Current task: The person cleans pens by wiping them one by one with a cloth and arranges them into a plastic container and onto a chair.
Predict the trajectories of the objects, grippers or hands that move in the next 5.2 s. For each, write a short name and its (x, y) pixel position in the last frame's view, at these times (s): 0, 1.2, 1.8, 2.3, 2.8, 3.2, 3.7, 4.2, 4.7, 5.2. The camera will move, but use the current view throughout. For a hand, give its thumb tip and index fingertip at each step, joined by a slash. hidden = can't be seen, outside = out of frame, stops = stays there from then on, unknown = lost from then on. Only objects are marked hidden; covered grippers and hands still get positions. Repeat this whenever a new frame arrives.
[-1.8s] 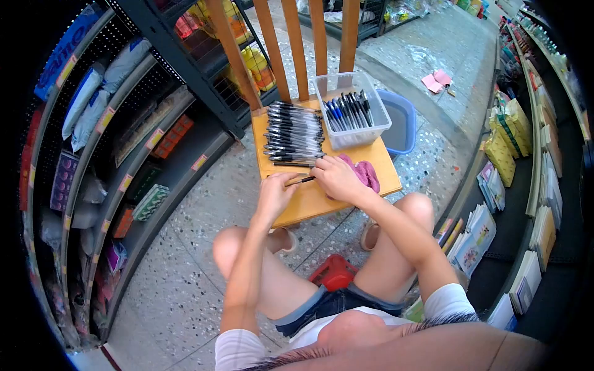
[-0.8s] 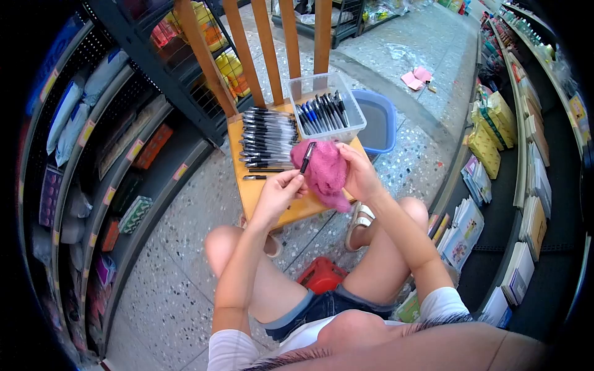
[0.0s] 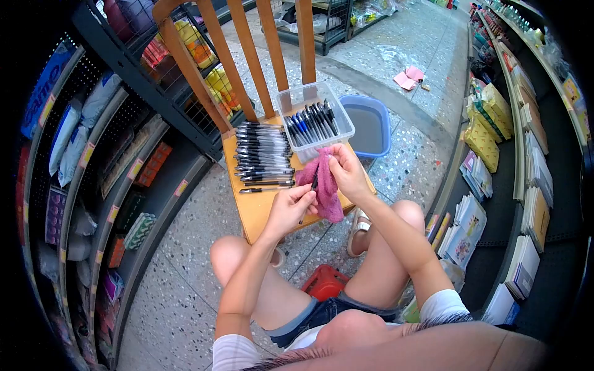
pink cloth: (324, 184) (325, 180) (324, 180) (319, 180) (315, 188) (312, 191) (315, 187) (305, 195) (303, 198) (301, 199)
clear pen with black cap: (315, 184) (318, 184) (317, 183) (313, 178) (309, 172) (305, 171) (309, 169) (288, 189) (284, 189) (280, 189)
left hand: (314, 193)/(320, 190) (314, 196)/(325, 200) (314, 194)/(325, 199) (311, 189)/(321, 193) (308, 190)/(312, 191) (306, 191)/(308, 189) (311, 195)/(316, 196) (277, 175)/(283, 169) (274, 175)/(275, 171) (268, 172)/(268, 167)
right hand: (326, 160)/(324, 153) (332, 152)/(321, 150) (327, 157)/(316, 156) (323, 155)/(313, 151) (311, 169)/(302, 164) (307, 173)/(298, 169) (312, 165)/(302, 166) (293, 194)/(287, 199) (293, 197)/(286, 203) (290, 198)/(283, 203)

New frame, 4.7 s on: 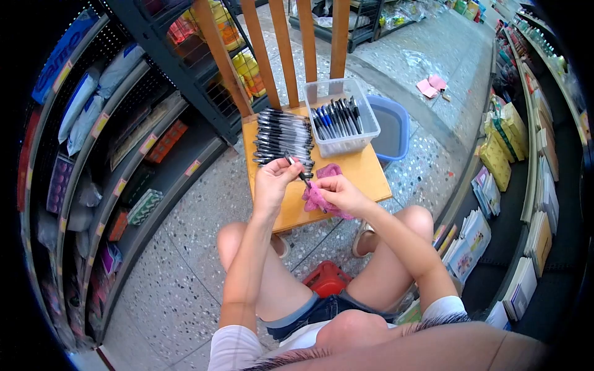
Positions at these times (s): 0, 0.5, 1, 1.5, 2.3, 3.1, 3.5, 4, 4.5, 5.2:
pink cloth: (324, 192) (322, 192) (324, 194) (322, 194) (322, 194) (325, 195) (327, 195) (330, 193) (329, 193) (337, 190)
clear pen with black cap: (305, 181) (302, 180) (300, 175) (301, 177) (286, 174) (293, 173) (296, 175) (293, 172) (297, 176) (300, 169)
left hand: (298, 165)/(298, 162) (292, 161)/(292, 156) (286, 158)/(293, 147) (287, 160)/(293, 152) (273, 156)/(271, 155) (271, 157)/(278, 149) (276, 159)/(283, 151) (276, 155)/(279, 148) (279, 157)/(281, 149) (275, 149)/(281, 144)
right hand: (314, 190)/(306, 195) (311, 190)/(303, 194) (316, 194)/(309, 199) (315, 190)/(306, 197) (315, 197)/(310, 198) (320, 194)/(315, 201) (322, 196)/(319, 202) (335, 187)/(330, 182) (328, 191)/(323, 182) (322, 197)/(316, 193)

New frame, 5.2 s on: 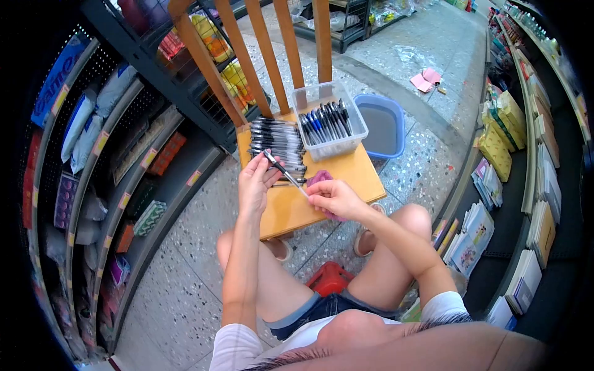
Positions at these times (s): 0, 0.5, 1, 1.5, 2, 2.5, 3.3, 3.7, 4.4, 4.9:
pink cloth: (323, 188) (323, 188) (323, 188) (323, 188) (323, 188) (323, 188) (319, 195) (331, 197) stops
clear pen with black cap: (289, 176) (297, 132) (319, 104) (321, 122) (321, 126) hidden hidden hidden hidden hidden
clear pen with black cap: (278, 184) (278, 184) (278, 184) (278, 184) (278, 184) (278, 184) (276, 189) (280, 197) (313, 206) (314, 200)
left hand: (264, 158)/(269, 153) (280, 113)/(282, 107) (306, 83)/(307, 80) (311, 102)/(312, 101) (314, 104)/(312, 105) (275, 132)/(279, 132) (264, 200)/(261, 195) (275, 201)/(273, 195) (320, 201)/(318, 193) (319, 197)/(318, 191)
right hand: (312, 201)/(306, 198) (317, 160)/(316, 155) (331, 123)/(331, 124) (332, 135)/(338, 139) (329, 137)/(336, 132) (319, 169)/(323, 169) (318, 203)/(321, 192) (335, 178)/(331, 179) (321, 194)/(318, 184) (328, 172)/(328, 166)

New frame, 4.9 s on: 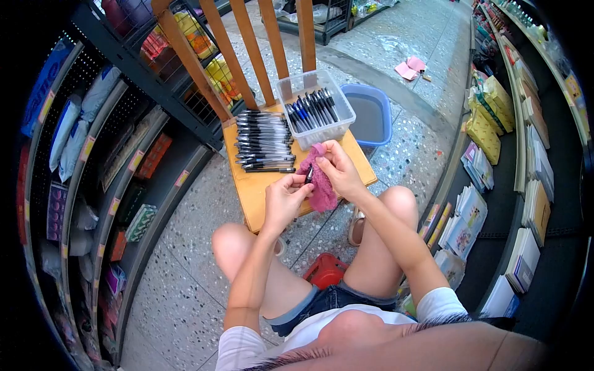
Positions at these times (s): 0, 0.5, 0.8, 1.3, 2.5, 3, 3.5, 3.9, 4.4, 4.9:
pink cloth: (319, 180) (319, 180) (323, 171) (313, 170) (310, 177) (305, 185) stops
clear pen with black cap: (305, 188) (306, 192) (315, 183) (308, 175) (308, 168) (292, 180) (282, 179) (291, 182) (281, 178) (271, 174)
left hand: (310, 185)/(309, 179) (310, 183)/(314, 179) (312, 192)/(313, 187) (308, 182)/(310, 177) (300, 177)/(304, 181) (284, 168)/(281, 159) (269, 163)/(264, 158) (286, 170)/(279, 164) (265, 163)/(264, 156) (257, 161)/(249, 159)
right hand: (317, 158)/(317, 152) (316, 159)/(317, 154) (330, 149)/(330, 144) (314, 160)/(308, 156) (310, 165)/(303, 164) (297, 186)/(296, 191) (295, 194)/(299, 200) (296, 187)/(294, 192) (297, 195)/(295, 199) (298, 194)/(307, 191)

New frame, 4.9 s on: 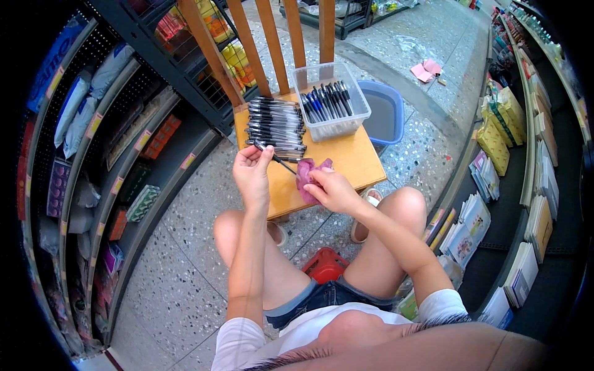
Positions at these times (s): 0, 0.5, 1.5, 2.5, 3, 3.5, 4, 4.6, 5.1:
pink cloth: (311, 179) (314, 182) (316, 181) (346, 169) (354, 161) stops
clear pen with black cap: (281, 162) (284, 159) (286, 162) (293, 167) (294, 167) (296, 152) (316, 96) (329, 87) (329, 94)
left hand: (268, 148)/(259, 145) (264, 147)/(262, 137) (266, 150)/(258, 143) (273, 151)/(266, 143) (276, 149)/(269, 142) (272, 132)/(273, 127) (297, 77)/(298, 73) (319, 68)/(316, 66) (324, 76)/(321, 74)
right hand: (307, 185)/(316, 183) (312, 179)/(320, 188) (325, 182)/(325, 177) (337, 172)/(333, 162) (319, 191)/(313, 185) (323, 179)/(318, 177) (335, 121)/(332, 122) (341, 102)/(342, 102) (345, 106)/(344, 106)

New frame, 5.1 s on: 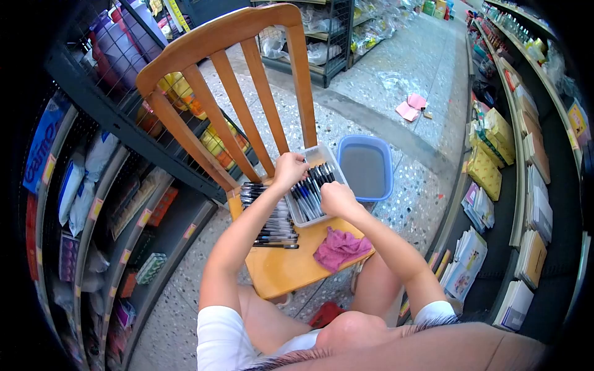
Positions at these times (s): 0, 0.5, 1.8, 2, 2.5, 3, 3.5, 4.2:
pink cloth: (341, 248) (341, 248) (332, 256) (332, 256) (338, 253) (339, 251) (333, 250) (309, 248)
black gel pen: (277, 246) (277, 246) (277, 246) (277, 246) (277, 246) (277, 250) (285, 247) (303, 267)
left hand: (308, 165)/(304, 161) (308, 170)/(305, 171) (270, 217)/(274, 212) (272, 238)/(276, 233) (268, 256)/(270, 247) (276, 256)/(275, 251) (286, 255)/(284, 251) (304, 262)/(305, 259)
right hand: (329, 200)/(329, 199) (328, 198)/(327, 197) (333, 240)/(332, 236) (332, 247)/(334, 238) (330, 268)/(317, 263) (323, 262)/(320, 259) (333, 239)/(325, 237) (308, 254)/(305, 241)

